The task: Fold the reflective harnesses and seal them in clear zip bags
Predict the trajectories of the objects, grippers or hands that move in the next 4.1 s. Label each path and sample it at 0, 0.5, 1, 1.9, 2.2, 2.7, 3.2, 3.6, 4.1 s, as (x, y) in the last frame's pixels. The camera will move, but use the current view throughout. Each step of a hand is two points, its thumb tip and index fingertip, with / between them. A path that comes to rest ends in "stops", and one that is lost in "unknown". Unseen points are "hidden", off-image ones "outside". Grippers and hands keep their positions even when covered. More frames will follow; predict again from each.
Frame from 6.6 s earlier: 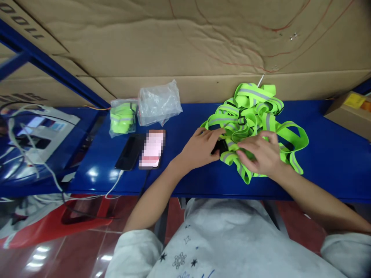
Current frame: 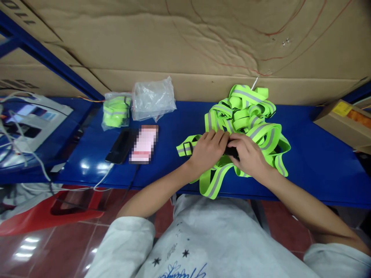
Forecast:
neon green reflective harness with black buckle: (229, 158) (232, 155) (223, 137) (225, 124) (232, 124) (228, 134) (228, 127) (231, 128) (244, 120)
left hand: (221, 140)/(225, 134) (245, 155)/(247, 110) (249, 87)/(231, 99) (250, 66)/(237, 80) (254, 86)/(245, 74) (255, 96)/(243, 106) (246, 94)/(240, 71) (256, 99)/(245, 72) (267, 130)/(268, 123)
right hand: (232, 151)/(225, 147) (252, 137)/(247, 119) (250, 121)/(240, 105) (235, 105)/(228, 99) (236, 88)/(231, 95) (232, 107)/(222, 126) unknown

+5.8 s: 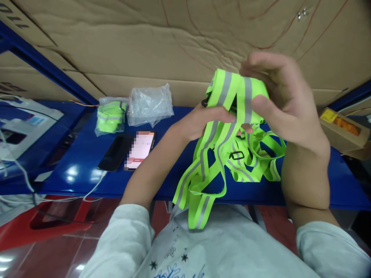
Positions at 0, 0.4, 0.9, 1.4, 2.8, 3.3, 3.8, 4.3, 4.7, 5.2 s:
neon green reflective harness with black buckle: (226, 124) (242, 109) (228, 115) (238, 106) (241, 96) (223, 102) (228, 108) (245, 91) (231, 95) (229, 103)
left hand: (239, 118)/(244, 118) (255, 127)/(262, 124) (237, 74)/(257, 103) (245, 110)/(249, 108) (241, 109)/(250, 107) (225, 86)/(236, 82) (222, 100)/(218, 65) (233, 127)/(241, 116) (248, 123)/(248, 108) (230, 128)/(231, 122)
right hand: (249, 107)/(241, 72) (254, 95)/(260, 67) (242, 110)/(226, 79) (237, 106)/(245, 80) (251, 91)/(257, 59) (236, 108)/(230, 90) (226, 112)/(229, 89) (248, 96)/(257, 66) (228, 99)/(240, 72) (228, 118)/(232, 83)

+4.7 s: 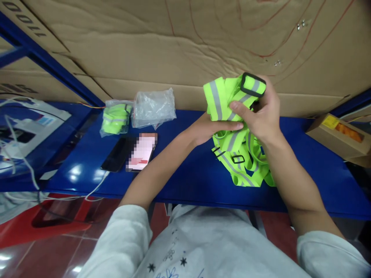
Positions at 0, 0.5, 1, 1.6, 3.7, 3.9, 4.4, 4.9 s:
neon green reflective harness with black buckle: (232, 100) (230, 108) (236, 109) (240, 97) (253, 142) (254, 143) (242, 140) (244, 141)
clear zip bag: (154, 108) (154, 108) (154, 108) hidden (162, 110) (173, 114) (199, 158) (192, 164)
left hand: (248, 128)/(249, 113) (230, 132)/(232, 126) (245, 136)/(244, 122) (234, 110)/(237, 109) (149, 111)/(143, 102) (158, 102)/(168, 103) (219, 155)/(221, 135) (208, 194)/(225, 152)
right hand: (229, 105)/(241, 79) (228, 123)/(233, 89) (230, 123)/(235, 92) (235, 109)/(242, 84) (249, 143)/(253, 135) (251, 144)/(254, 136) (236, 141)/(239, 133) (240, 141)/(243, 134)

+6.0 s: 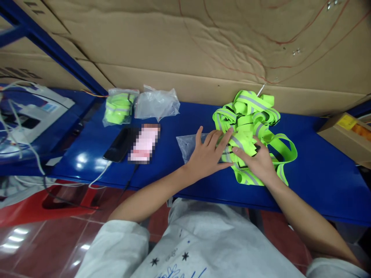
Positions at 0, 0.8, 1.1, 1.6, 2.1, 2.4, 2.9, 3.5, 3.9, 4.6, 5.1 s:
neon green reflective harness with black buckle: (241, 145) (233, 153) (233, 154) (226, 156) (223, 158) (215, 150) (217, 155) (200, 152) (205, 157) (203, 160) (204, 160)
clear zip bag: (197, 151) (199, 153) (200, 151) (197, 152) (199, 151) (200, 145) (202, 154) (195, 153) (203, 155) stops
left hand: (233, 164)/(231, 130) (232, 170)/(231, 132) (230, 173)/(235, 136) (226, 167)/(234, 135) (226, 166)/(241, 141) (226, 162)/(248, 148) (230, 173)/(235, 130) (227, 156)/(239, 133) (228, 169)/(229, 138) (230, 157)/(222, 147) (231, 144)/(218, 141)
right hand: (233, 146)/(237, 138) (231, 158)/(242, 163) (229, 157)/(236, 158) (229, 159)/(225, 144) (230, 156)/(226, 156) (229, 152)/(235, 153) (228, 156)/(228, 152) (218, 168)/(214, 160) (223, 162)/(222, 161) (219, 169)/(218, 156) (219, 165)/(223, 161)

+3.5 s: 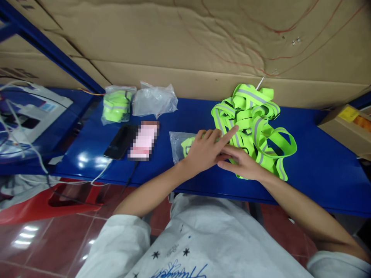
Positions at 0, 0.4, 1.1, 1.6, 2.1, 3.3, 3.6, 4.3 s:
neon green reflective harness with black buckle: (198, 148) (204, 153) (202, 156) (202, 155) (201, 160) (206, 155) stops
clear zip bag: (194, 149) (202, 151) (202, 153) (205, 151) (202, 157) (206, 151) stops
left hand: (226, 151)/(237, 128) (226, 164)/(228, 133) (229, 152)/(221, 143) (229, 139)/(216, 136) (219, 143)/(221, 142) (217, 126)/(217, 129) (214, 119)/(219, 125) (216, 130)/(213, 129)
right hand: (217, 164)/(213, 156) (222, 157)/(221, 157) (218, 164)/(217, 151) (218, 160)/(222, 156) (224, 157)/(222, 156) (233, 145)/(235, 138) (231, 144)/(235, 149) (232, 144)/(234, 140)

